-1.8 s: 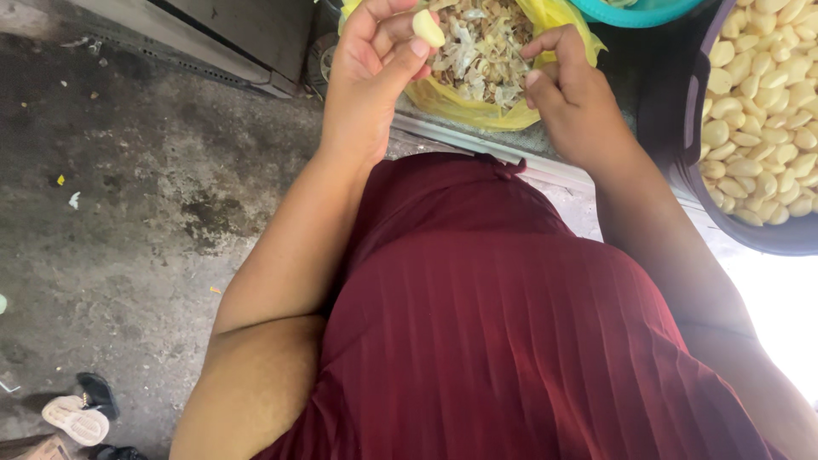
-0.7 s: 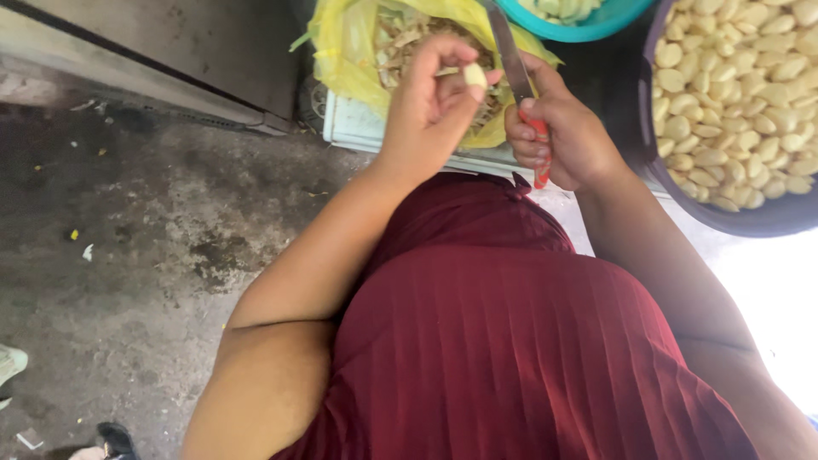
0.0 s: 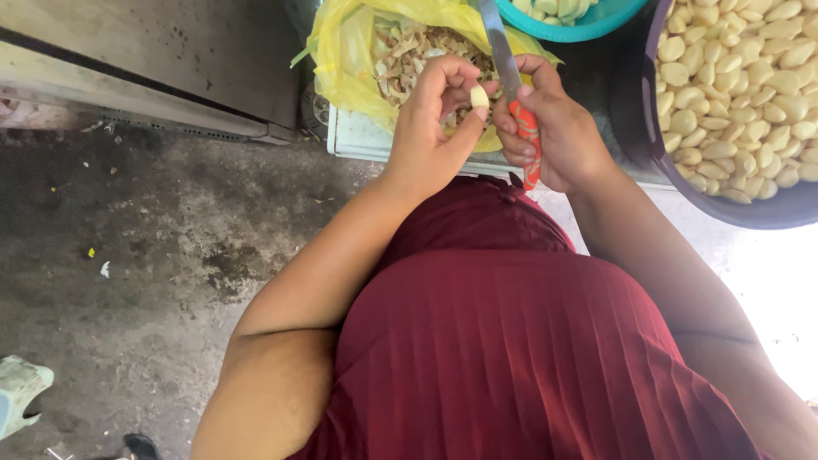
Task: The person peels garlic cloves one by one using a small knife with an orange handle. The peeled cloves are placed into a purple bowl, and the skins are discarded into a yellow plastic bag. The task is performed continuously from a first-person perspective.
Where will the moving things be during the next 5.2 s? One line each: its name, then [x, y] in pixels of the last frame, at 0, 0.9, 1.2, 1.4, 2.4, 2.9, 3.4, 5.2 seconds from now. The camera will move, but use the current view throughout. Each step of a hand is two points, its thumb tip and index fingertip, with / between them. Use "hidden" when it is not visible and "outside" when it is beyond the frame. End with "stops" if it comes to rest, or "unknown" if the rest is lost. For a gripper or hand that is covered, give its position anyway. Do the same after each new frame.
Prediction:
small knife with orange handle: [514, 92] [507, 91] [530, 104] [599, 121] outside outside outside outside
garlic clove: [479, 97] [447, 66] outside hidden hidden hidden hidden hidden
left hand: [481, 111]/[472, 76] [452, 79]/[439, 40] [477, 6]/outside outside outside outside unknown
right hand: [512, 74]/[495, 59] [497, 98]/[503, 81] [503, 138]/[525, 80] [581, 172]/[588, 94] [811, 63]/outside [781, 74]/outside [785, 53]/outside [772, 26]/outside

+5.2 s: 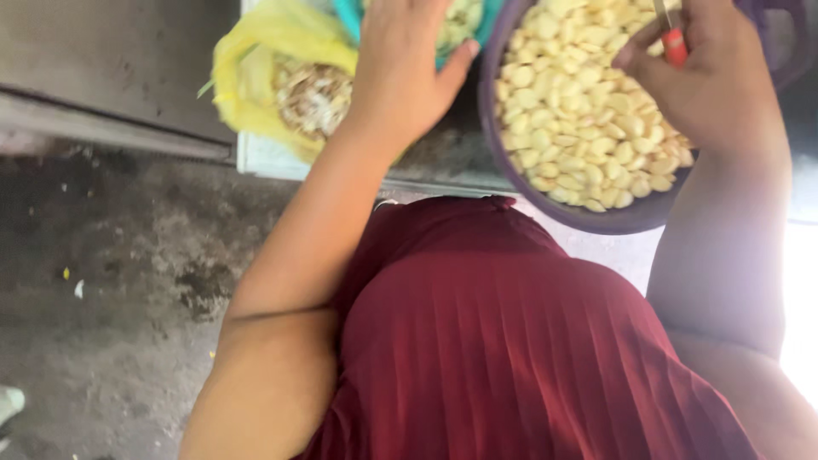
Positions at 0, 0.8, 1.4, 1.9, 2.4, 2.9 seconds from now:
small knife with orange handle: [668, 28] [682, 94] [686, 80] [669, 74] [732, 75] [731, 71]
left hand: [487, 50]/outside outside [590, 42]/[610, 19] [594, 52]/[603, 25] outside unknown
right hand: [629, 63]/outside [654, 127]/[673, 74] [644, 110]/[662, 54] [633, 104]/[647, 44] [692, 93]/[719, 43] [689, 86]/[723, 34]

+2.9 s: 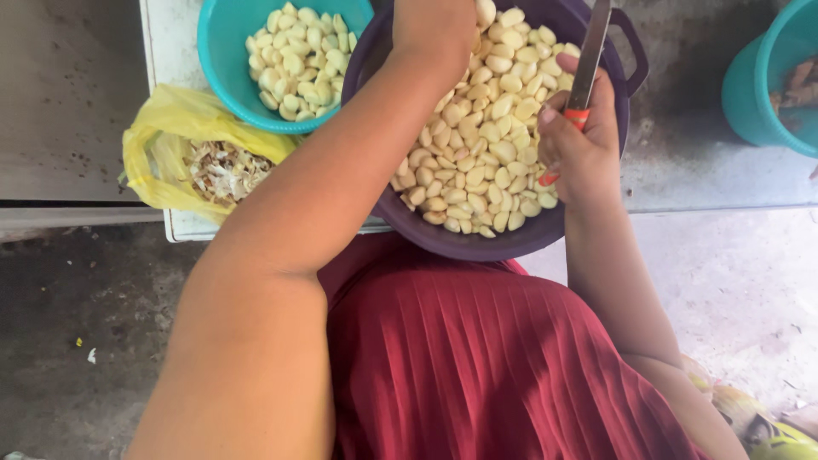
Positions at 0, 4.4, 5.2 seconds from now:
small knife with orange handle: [580, 95] [555, 117] [556, 118]
right hand: [545, 114]/[568, 62] [523, 126]/[560, 83] [523, 131]/[555, 90]

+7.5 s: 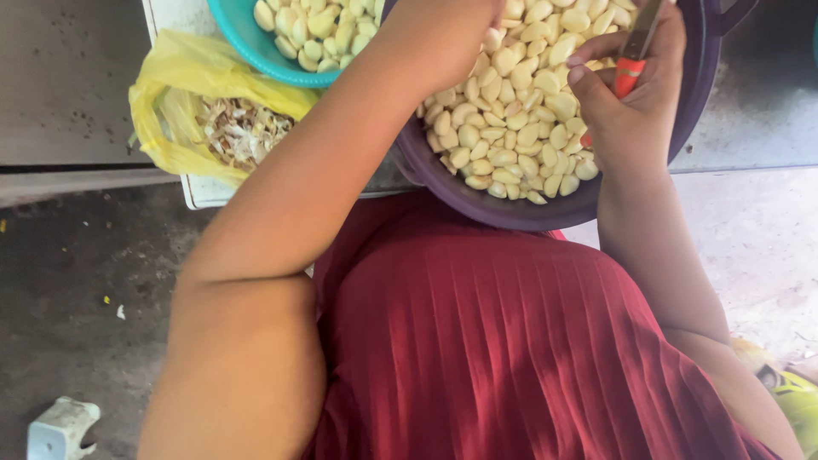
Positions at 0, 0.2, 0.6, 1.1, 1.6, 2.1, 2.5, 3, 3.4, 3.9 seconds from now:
small knife with orange handle: [634, 54] [612, 58] [544, 95] [548, 88] [551, 81] [551, 81] [555, 76] [551, 79] [558, 83] [539, 91]
garlic clove: hidden [518, 48] [532, 63] [531, 54] [527, 59] [525, 56] [524, 46] [517, 44] [525, 54] [525, 55]
left hand: [486, 23]/[484, 17] [511, 48]/[514, 36] [522, 82]/[529, 52] [534, 72]/[528, 47] [530, 77]/[525, 56] [527, 72]/[522, 50] [520, 62]/[520, 35] [519, 65]/[530, 16] [523, 75]/[519, 36] [521, 74]/[519, 39]
right hand: [577, 75]/outside [581, 71]/[603, 10] [549, 106]/[560, 52] [570, 104]/[558, 49] [554, 96]/[554, 51] [557, 92]/[551, 44] [569, 90]/[549, 44] [563, 90]/[545, 54] [570, 101]/[556, 48] [552, 108]/[544, 56]

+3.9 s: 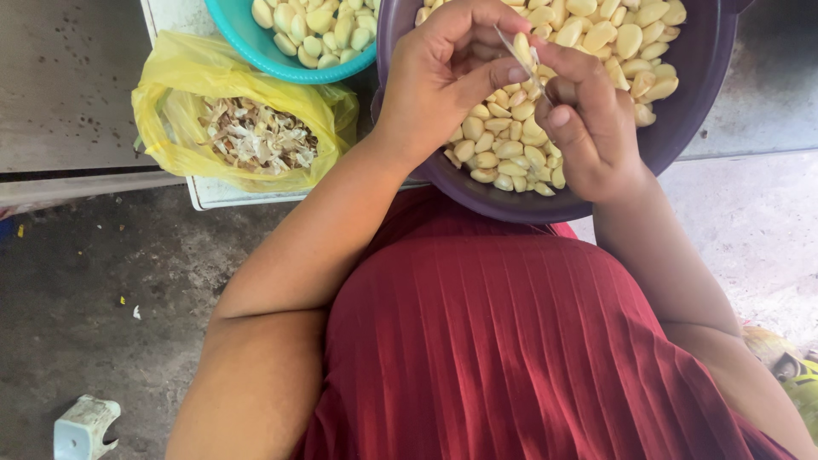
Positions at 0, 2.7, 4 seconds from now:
small knife with orange handle: [539, 87] outside [530, 53]
garlic clove: hidden outside [511, 17]
left hand: [520, 70]/[517, 35] outside [512, 48]/[504, 0]
right hand: [553, 104]/[543, 51] [615, 13]/outside [549, 75]/[534, 13]

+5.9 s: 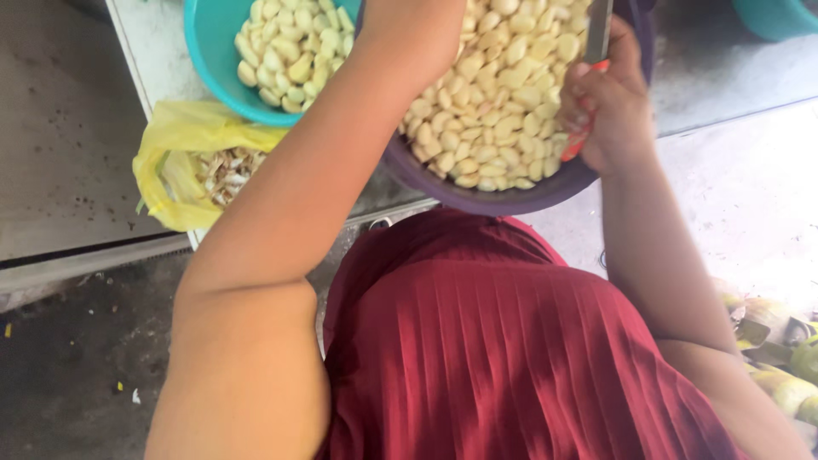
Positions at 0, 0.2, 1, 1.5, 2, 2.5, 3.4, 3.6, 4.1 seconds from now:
small knife with orange handle: [596, 56] [597, 55] [435, 126] [341, 163] [340, 168] [367, 152] [384, 131] [378, 138] [363, 153]
garlic clove: hidden hidden [394, 103] [308, 149] [321, 150] [337, 144] [344, 144] [323, 143] [319, 153]
right hand: [579, 76]/[595, 26] [577, 85]/[595, 30] [446, 137]/[423, 75] [353, 176]/[318, 129] [351, 178]/[323, 144] [378, 165]/[360, 134] [399, 143]/[373, 119] [391, 143]/[369, 118] [379, 163]/[347, 120]

